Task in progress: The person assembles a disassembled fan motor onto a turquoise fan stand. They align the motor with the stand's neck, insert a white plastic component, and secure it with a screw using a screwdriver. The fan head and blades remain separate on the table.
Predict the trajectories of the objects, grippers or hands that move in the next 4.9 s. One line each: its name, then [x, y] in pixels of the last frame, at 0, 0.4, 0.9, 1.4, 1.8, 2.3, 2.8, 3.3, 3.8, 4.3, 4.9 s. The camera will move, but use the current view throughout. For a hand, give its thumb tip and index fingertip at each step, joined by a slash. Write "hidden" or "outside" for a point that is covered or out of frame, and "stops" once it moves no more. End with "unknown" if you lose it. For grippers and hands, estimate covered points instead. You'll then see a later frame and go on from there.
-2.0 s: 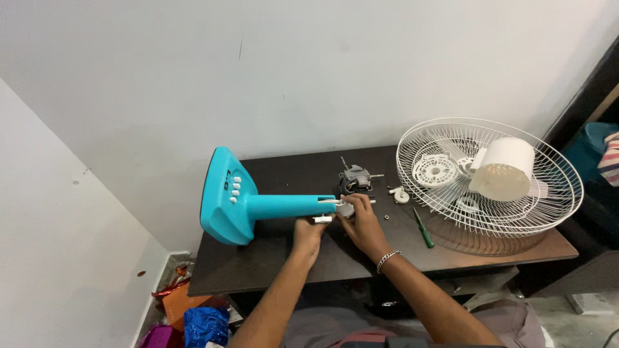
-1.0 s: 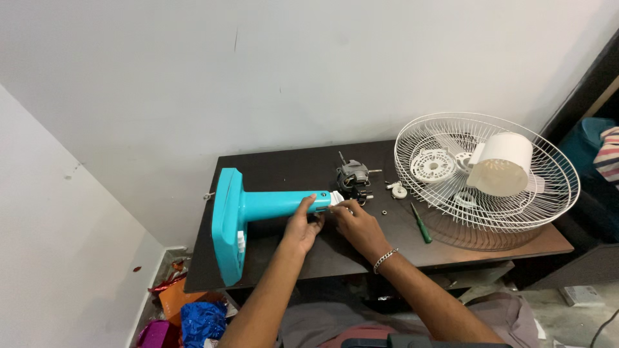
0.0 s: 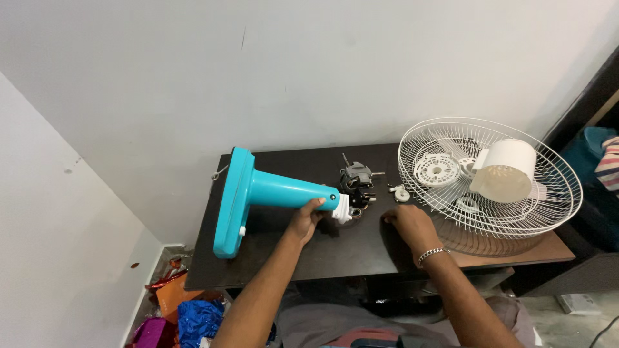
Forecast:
small metal nut: hidden hidden [382, 208] [335, 200] [334, 198] [333, 199] [334, 200] [334, 201] hidden hidden hidden
right hand: [391, 217]/[385, 216] [390, 221]/[387, 214] [381, 212]/[382, 205] [341, 202]/[342, 198] [338, 201]/[338, 195] [336, 200]/[335, 195] [333, 211]/[335, 196] [337, 207]/[338, 199] [339, 208]/[335, 202] [345, 209]/[336, 199] [336, 205]/[343, 203]

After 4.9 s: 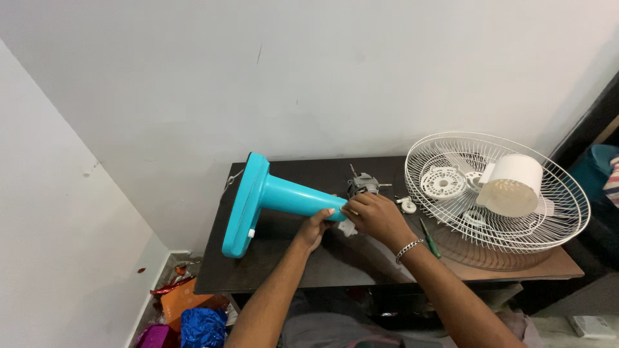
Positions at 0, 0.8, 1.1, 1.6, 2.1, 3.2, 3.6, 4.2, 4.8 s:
left hand: [330, 209]/[336, 201] [332, 211]/[337, 201] [333, 214]/[338, 202] [332, 215]/[337, 205] [325, 201]/[330, 202] [334, 208]/[337, 200] [313, 196]/[332, 197] [317, 200]/[323, 200] [320, 200]/[326, 198]
right hand: [344, 212]/[350, 211] [343, 215]/[349, 208] [343, 214]/[348, 208] [342, 208]/[347, 206] [343, 242]/[345, 200] [359, 189]/[359, 185] [359, 185]/[351, 190] [343, 215]/[344, 186] [342, 214]/[334, 191]

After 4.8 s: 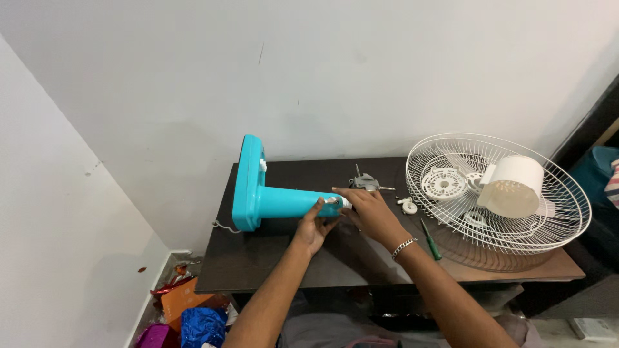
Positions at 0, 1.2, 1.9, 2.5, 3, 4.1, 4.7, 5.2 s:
left hand: [321, 199]/[327, 198] [317, 202]/[310, 188] [318, 201]/[311, 189] [324, 206]/[320, 190] [324, 211]/[316, 186] [328, 203]/[321, 177] [330, 207]/[325, 179] [330, 210]/[325, 183]
right hand: [342, 213]/[335, 190] [331, 206]/[331, 196] [327, 206]/[339, 202] [336, 218]/[330, 202] [336, 219]/[333, 198] [341, 206]/[332, 189] [340, 214]/[354, 206] [341, 205]/[350, 194]

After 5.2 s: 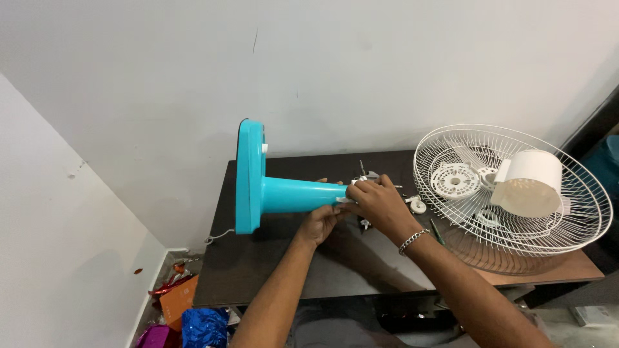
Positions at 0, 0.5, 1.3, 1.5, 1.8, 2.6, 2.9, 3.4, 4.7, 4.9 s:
green screwdriver: [437, 234] [437, 234] [437, 234] [437, 234] [437, 234] [437, 234] [437, 234] [437, 234] [434, 237] [416, 215]
right hand: [344, 207]/[353, 195] [342, 207]/[356, 202] [345, 206]/[356, 211] [345, 218]/[340, 197] [344, 209]/[347, 192] [345, 222]/[339, 202] [343, 211]/[351, 207] [346, 214]/[346, 202] [430, 240]/[432, 228] [420, 221]/[416, 215]

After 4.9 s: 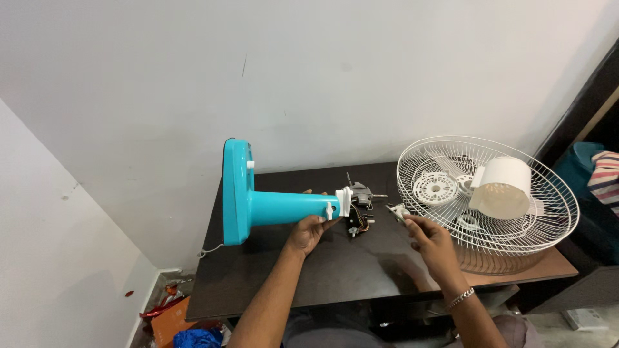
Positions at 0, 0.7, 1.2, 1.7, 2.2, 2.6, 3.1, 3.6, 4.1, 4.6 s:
green screwdriver: [402, 220] [360, 211] [351, 209] [344, 210] stops
right hand: [407, 226]/[403, 221] [351, 218]/[354, 208] [349, 216]/[348, 195] [346, 221]/[337, 203] [342, 224]/[336, 210] [343, 223]/[335, 213] [342, 227]/[337, 215] [345, 224]/[339, 207] [351, 218]/[342, 203] [345, 221]/[339, 207]

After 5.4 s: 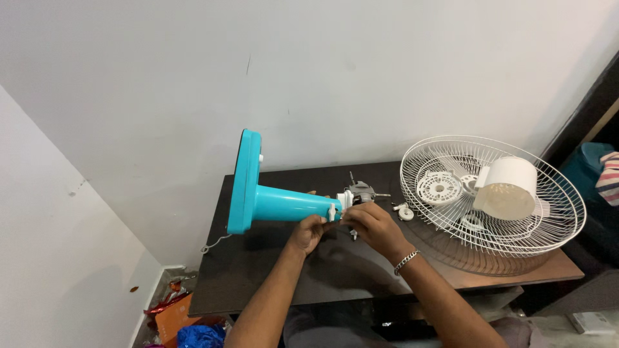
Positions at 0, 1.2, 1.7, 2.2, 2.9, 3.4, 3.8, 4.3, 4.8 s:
green screwdriver: [347, 214] [361, 211] [348, 213] [347, 213] [353, 212] [356, 211] [388, 193] [390, 215] hidden
white plastic wing knob: [332, 213] [336, 214] [335, 215] [333, 214] [335, 212] [334, 212] [329, 208] [315, 202] [314, 202]
left hand: [321, 218]/[315, 193] [326, 218]/[319, 195] [326, 218]/[321, 194] [323, 217]/[317, 194] [325, 218]/[319, 195] [324, 216]/[317, 195] [319, 214]/[313, 191] [305, 209]/[304, 197] [307, 207]/[297, 202]
right hand: [345, 225]/[346, 215] [349, 218]/[353, 205] [352, 221]/[343, 210] [346, 221]/[343, 211] [343, 216]/[348, 205] [346, 212]/[353, 203] [387, 193]/[387, 188] [379, 220]/[382, 216] [398, 232]/[394, 221]

